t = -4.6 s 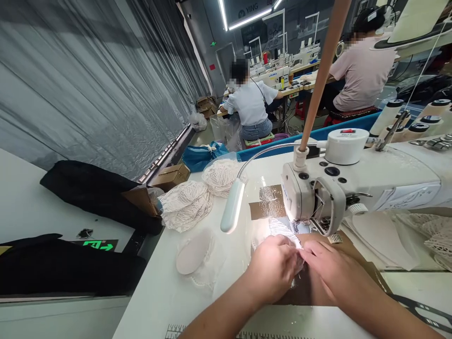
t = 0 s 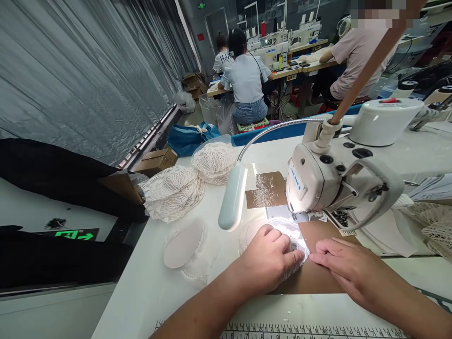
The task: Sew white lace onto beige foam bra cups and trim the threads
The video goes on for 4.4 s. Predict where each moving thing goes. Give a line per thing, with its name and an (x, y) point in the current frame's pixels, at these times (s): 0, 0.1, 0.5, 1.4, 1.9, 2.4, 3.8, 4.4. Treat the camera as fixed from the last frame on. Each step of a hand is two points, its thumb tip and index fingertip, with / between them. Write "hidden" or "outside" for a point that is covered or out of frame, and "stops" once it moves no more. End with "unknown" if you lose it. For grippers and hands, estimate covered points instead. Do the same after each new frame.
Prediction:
beige foam bra cup with white lace: (275, 245) (275, 245) (275, 243) (271, 222) (267, 216) (266, 212) (282, 249) (278, 236)
left hand: (296, 261)/(304, 252) (295, 261)/(304, 252) (298, 262)/(304, 250) (283, 237)/(293, 224) (282, 233)/(295, 225) (281, 226)/(292, 217) (295, 248)/(298, 228) (287, 246)/(296, 228)
right hand: (328, 261)/(316, 268) (327, 258)/(312, 262) (330, 261)/(308, 257) (318, 240)/(300, 237) (322, 240)/(294, 224) (319, 238)/(294, 225) (318, 242)/(296, 231) (314, 249)/(295, 242)

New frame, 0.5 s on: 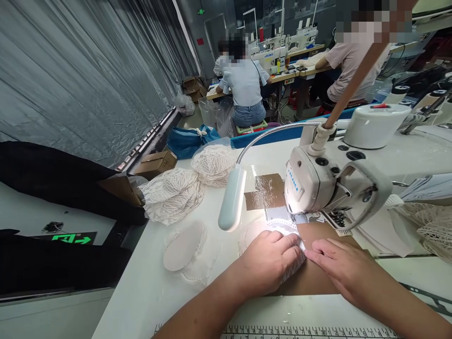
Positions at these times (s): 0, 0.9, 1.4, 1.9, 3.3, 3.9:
beige foam bra cup with white lace: (274, 245) (270, 223) (266, 217) (266, 214) (282, 250) (277, 237)
left hand: (297, 263)/(303, 252) (282, 239)/(292, 225) (281, 234)/(294, 226) (280, 228)/(291, 218) (294, 249)/(297, 229) (286, 248)/(295, 230)
right hand: (329, 262)/(307, 259) (317, 241)/(299, 238) (320, 241)/(293, 225) (318, 240)/(292, 227) (317, 243)/(295, 232) (313, 250)/(294, 243)

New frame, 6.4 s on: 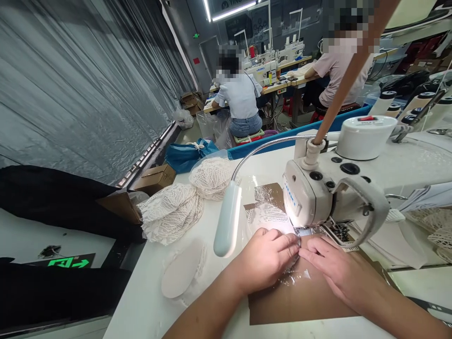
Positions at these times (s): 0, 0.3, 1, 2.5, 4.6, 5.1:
beige foam bra cup with white lace: (273, 232) (273, 231) (271, 231) (271, 229) (261, 216) (248, 215)
beige foam bra cup with white lace: (184, 270) (184, 270) (184, 270) (184, 270) (184, 270) (194, 298)
left hand: (291, 259)/(299, 249) (292, 262)/(299, 251) (296, 260)/(297, 243) (294, 251)/(296, 241) (269, 233)/(270, 219) (183, 296)/(187, 291)
right hand: (324, 262)/(298, 254) (330, 265)/(301, 255) (330, 253)/(299, 238) (330, 252)/(300, 237) unknown

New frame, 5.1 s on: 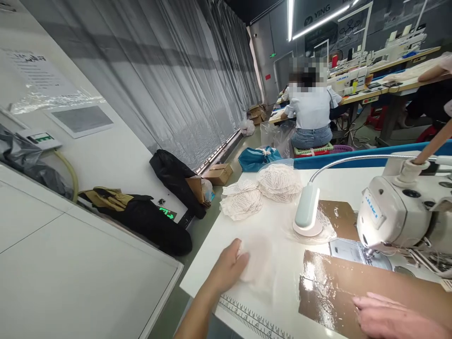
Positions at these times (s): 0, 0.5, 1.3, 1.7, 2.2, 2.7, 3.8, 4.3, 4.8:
beige foam bra cup with white lace: (254, 259) (359, 308) (364, 309) (347, 288) (341, 277) (341, 278) (339, 274) stops
left hand: (248, 253)/(248, 253) (347, 266)/(356, 261) (370, 293)/(369, 263) (355, 274)/(366, 256) (371, 299)/(370, 278) (365, 291)/(368, 275) (360, 281)/(370, 275) (364, 281)/(373, 266) (353, 276)/(371, 273)

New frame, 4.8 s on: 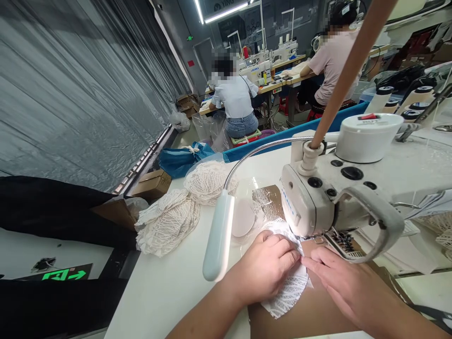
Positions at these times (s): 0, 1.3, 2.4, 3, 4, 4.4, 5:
beige foam bra cup with white lace: (282, 267) (277, 252) (275, 249) (275, 245) (272, 243) (272, 237) (265, 230)
left hand: (291, 269)/(303, 256) (288, 253)/(291, 239) (289, 269)/(301, 254) (298, 270)/(300, 243) (295, 267)/(301, 249) (291, 260)/(301, 249) (290, 253)/(294, 239)
right hand: (327, 271)/(301, 262) (327, 260)/(297, 246) (325, 268)/(298, 258) (330, 257)/(302, 245) (337, 283)/(308, 275) (333, 266)/(302, 253) (330, 261)/(305, 251)

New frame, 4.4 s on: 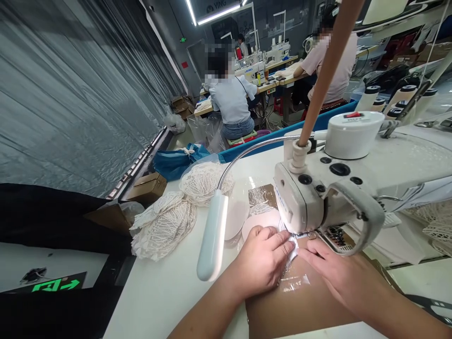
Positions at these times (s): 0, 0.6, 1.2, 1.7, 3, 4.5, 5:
beige foam bra cup with white lace: (268, 235) (262, 229) (288, 266) (286, 265) (274, 250) (258, 230) (297, 314)
left hand: (288, 258)/(297, 246) (287, 250)/(290, 236) (301, 274)/(297, 247) (304, 292)/(301, 253) (296, 272)/(301, 255) (267, 241)/(271, 232) (294, 313)/(285, 263)
right hand: (328, 261)/(298, 250) (325, 257)/(302, 248) (328, 267)/(305, 261) (323, 270)/(315, 277) (323, 268)/(314, 275) (377, 293)/(347, 274) (413, 299)/(382, 277)

